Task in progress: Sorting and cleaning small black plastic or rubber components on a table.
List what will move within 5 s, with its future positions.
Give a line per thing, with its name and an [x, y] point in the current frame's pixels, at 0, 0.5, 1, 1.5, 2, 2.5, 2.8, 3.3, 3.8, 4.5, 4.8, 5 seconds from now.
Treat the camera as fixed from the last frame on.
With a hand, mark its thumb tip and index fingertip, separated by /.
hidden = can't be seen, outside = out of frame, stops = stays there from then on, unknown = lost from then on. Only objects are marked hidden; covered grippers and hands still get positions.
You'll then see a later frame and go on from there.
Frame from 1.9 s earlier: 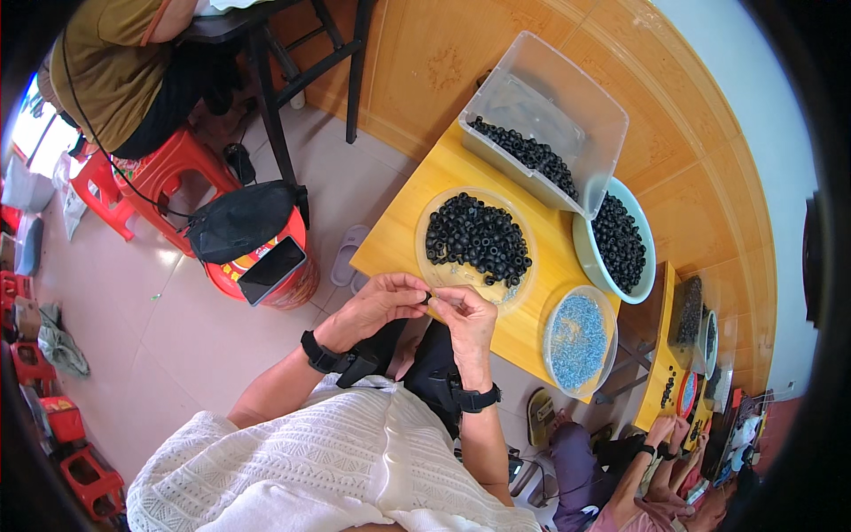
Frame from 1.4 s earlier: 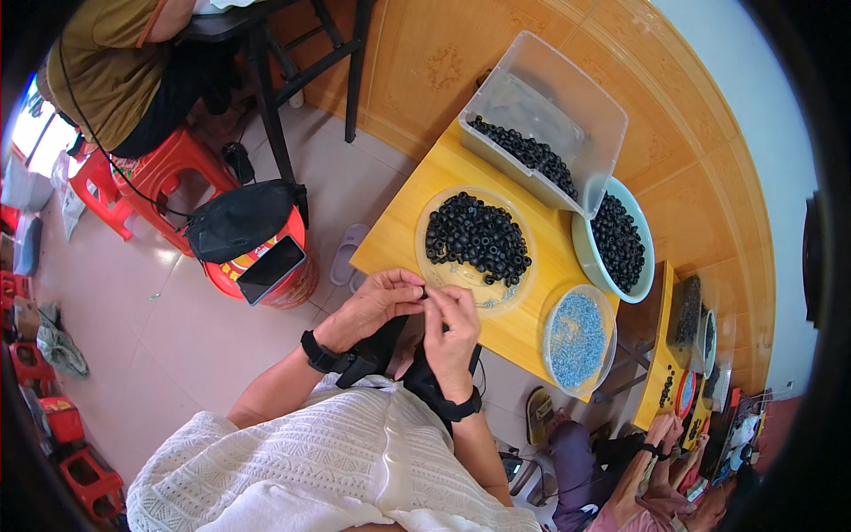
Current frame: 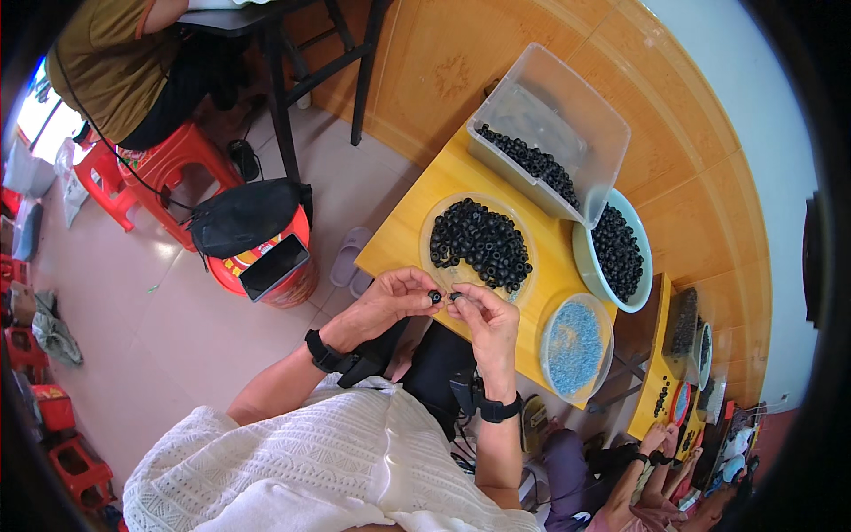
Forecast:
small black plastic cap: [435, 297] [434, 298] [434, 298] [433, 305] [434, 300] [437, 298] [449, 304] [447, 314] [545, 276] hidden hidden hidden
small black ring insert: [455, 295] [439, 300] [439, 300] [436, 306] [438, 300] [440, 300] [451, 306] hidden hidden hidden hidden hidden
left hand: [426, 299]/[432, 287] [429, 303]/[433, 290] [429, 301]/[433, 290] [430, 308]/[433, 297] [434, 306]/[435, 294] [434, 303]/[430, 293] [440, 297]/[443, 302] [440, 310]/[442, 324] [442, 298]/[446, 308] [431, 303]/[436, 309] stops
right hand: [456, 302]/[453, 288] [447, 303]/[445, 289] [451, 301]/[449, 289] [446, 307]/[443, 296] [447, 305]/[450, 297] [432, 309]/[446, 300] [443, 312]/[456, 305] [446, 318]/[456, 318] [539, 284]/[544, 280] [556, 299]/[554, 278] [551, 314]/[547, 300] [558, 320]/[549, 315]

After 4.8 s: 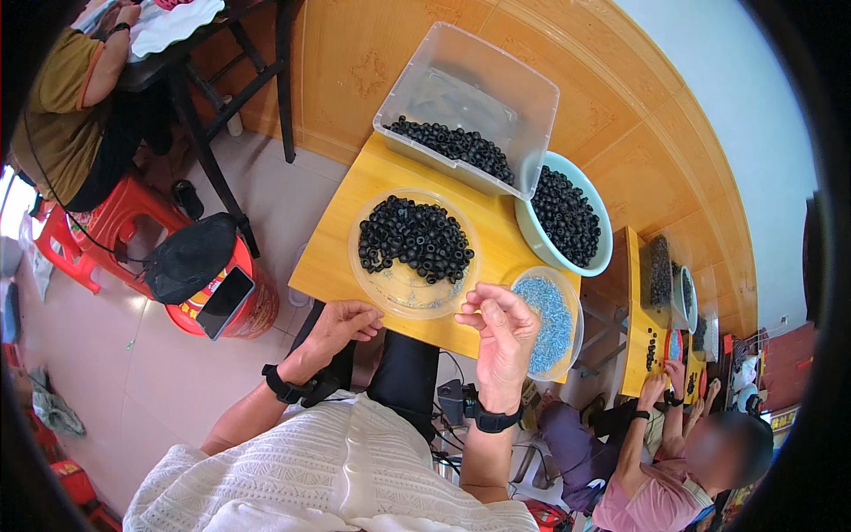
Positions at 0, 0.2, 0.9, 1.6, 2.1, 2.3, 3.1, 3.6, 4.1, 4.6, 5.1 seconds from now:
small black plastic cap: hidden hidden hidden [434, 279] [384, 312] [373, 311] [368, 300] [369, 303] [389, 298] [388, 303] [387, 312]
left hand: [374, 313]/[382, 316] [375, 313]/[383, 316] [375, 313]/[379, 320] [373, 315]/[379, 318] [378, 305]/[390, 305] [369, 310]/[377, 307] [360, 297]/[371, 294] [363, 301]/[373, 292] [383, 300]/[388, 288] [385, 306]/[387, 294] [383, 317]/[386, 304]
right hand: [487, 302]/[481, 287] [496, 306]/[484, 303] [498, 295]/[488, 314] [430, 283]/[436, 276] [385, 317]/[390, 294] [401, 308]/[409, 295] [434, 297]/[436, 284] [433, 288]/[435, 280] [405, 297]/[401, 295] [398, 309]/[397, 300] [396, 317]/[396, 304]

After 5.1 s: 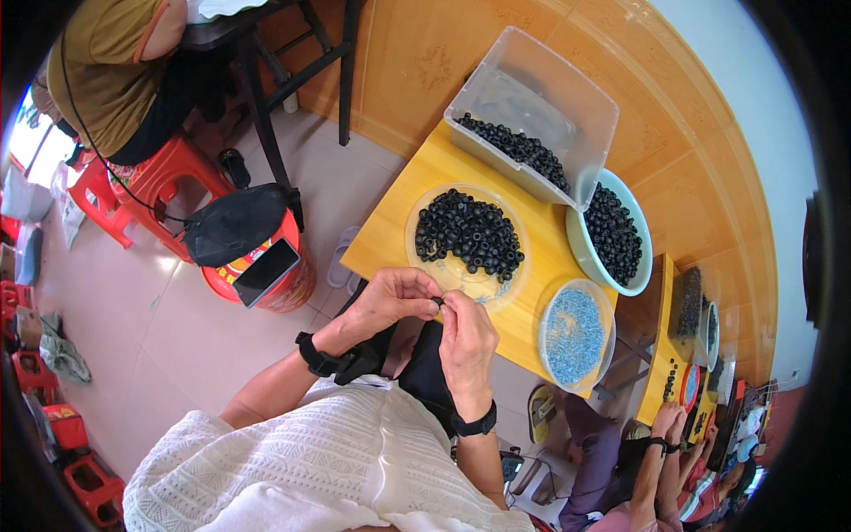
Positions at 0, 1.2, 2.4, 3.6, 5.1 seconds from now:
small black plastic cap: [437, 302] [398, 260] [426, 288] [443, 284] hidden
small black ring insert: hidden [431, 256] [431, 290] [444, 286] hidden
left hand: [434, 306]/[438, 295] [390, 260]/[395, 249] [423, 293]/[425, 281] [434, 280]/[441, 280] [401, 264]/[410, 270]
right hand: [447, 308]/[450, 295] [443, 262]/[440, 252] [437, 290]/[436, 282] [439, 291]/[450, 281] [448, 276]/[448, 267]

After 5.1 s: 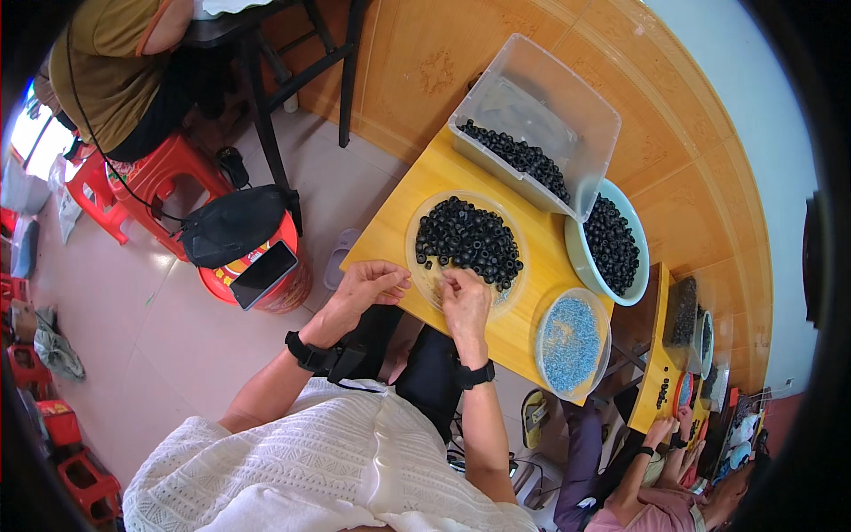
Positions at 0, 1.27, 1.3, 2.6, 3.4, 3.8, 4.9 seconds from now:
left hand: [400, 271]/[409, 277] [438, 281]/[439, 274] [440, 282]/[441, 275] [432, 286]/[430, 296] [438, 265]/[443, 257] [435, 270]/[437, 263] [429, 278]/[436, 268]
right hand: [446, 283]/[447, 274] [447, 285]/[448, 279] [446, 286]/[447, 279] [430, 298]/[438, 286] [444, 299]/[445, 290] [444, 299]/[442, 291] [457, 296]/[455, 292]

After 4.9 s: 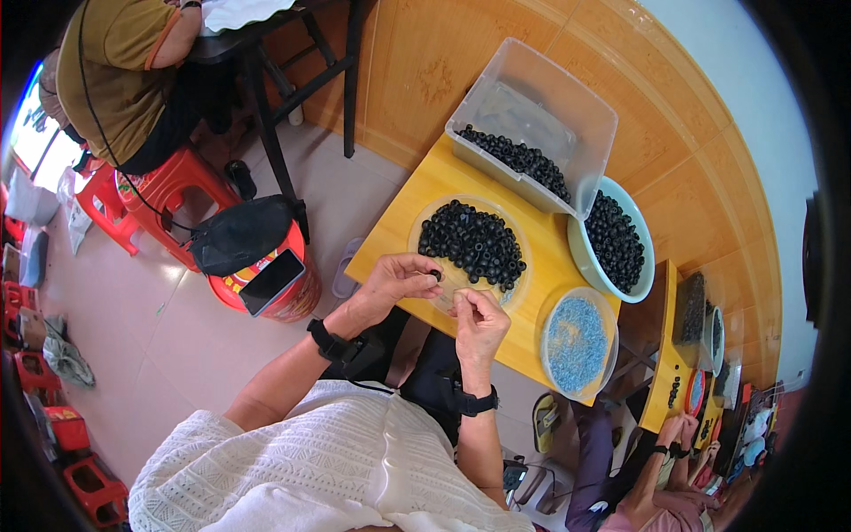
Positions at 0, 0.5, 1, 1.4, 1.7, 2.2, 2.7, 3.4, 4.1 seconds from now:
small black plastic cap: [436, 275] [440, 289] [427, 304] [396, 276] [397, 276] [396, 276] [397, 279] [416, 290] [417, 284]
small black ring insert: hidden hidden hidden hidden [438, 263] [437, 264] [443, 265] [419, 291] [423, 285]
left hand: [431, 279]/[438, 269] [436, 293]/[440, 282] [426, 310]/[431, 301] [394, 279]/[398, 269] [392, 277]/[395, 267] [391, 279]/[396, 268] [391, 282]/[394, 271] [412, 292]/[417, 280] [419, 295]/[418, 281]
right hand: [460, 297]/[457, 293] [454, 297]/[453, 283] [435, 313]/[437, 305] [463, 297]/[463, 289] [442, 272]/[446, 264] [442, 272]/[446, 262] [445, 270]/[445, 261] [430, 291]/[425, 283] [431, 288]/[432, 285]

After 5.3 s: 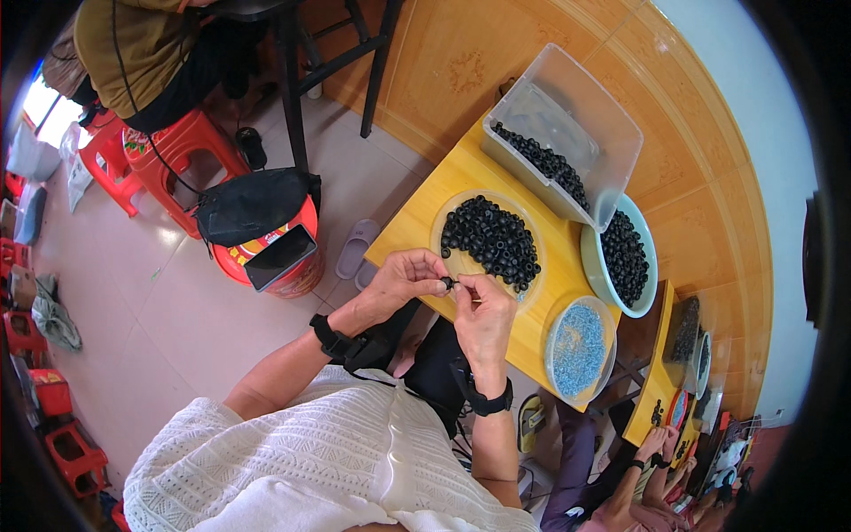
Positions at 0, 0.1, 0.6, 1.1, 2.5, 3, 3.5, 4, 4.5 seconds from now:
small black plastic cap: [447, 282] [446, 281] [446, 287] [445, 285] [453, 294] [472, 295] hidden hidden hidden
right hand: [462, 286]/[462, 279] [462, 286]/[462, 279] [461, 292]/[459, 288] [459, 287]/[458, 283] [453, 301]/[464, 297] [476, 301]/[482, 299] [617, 270]/[631, 260] [481, 257]/[486, 245] [463, 274]/[471, 261]

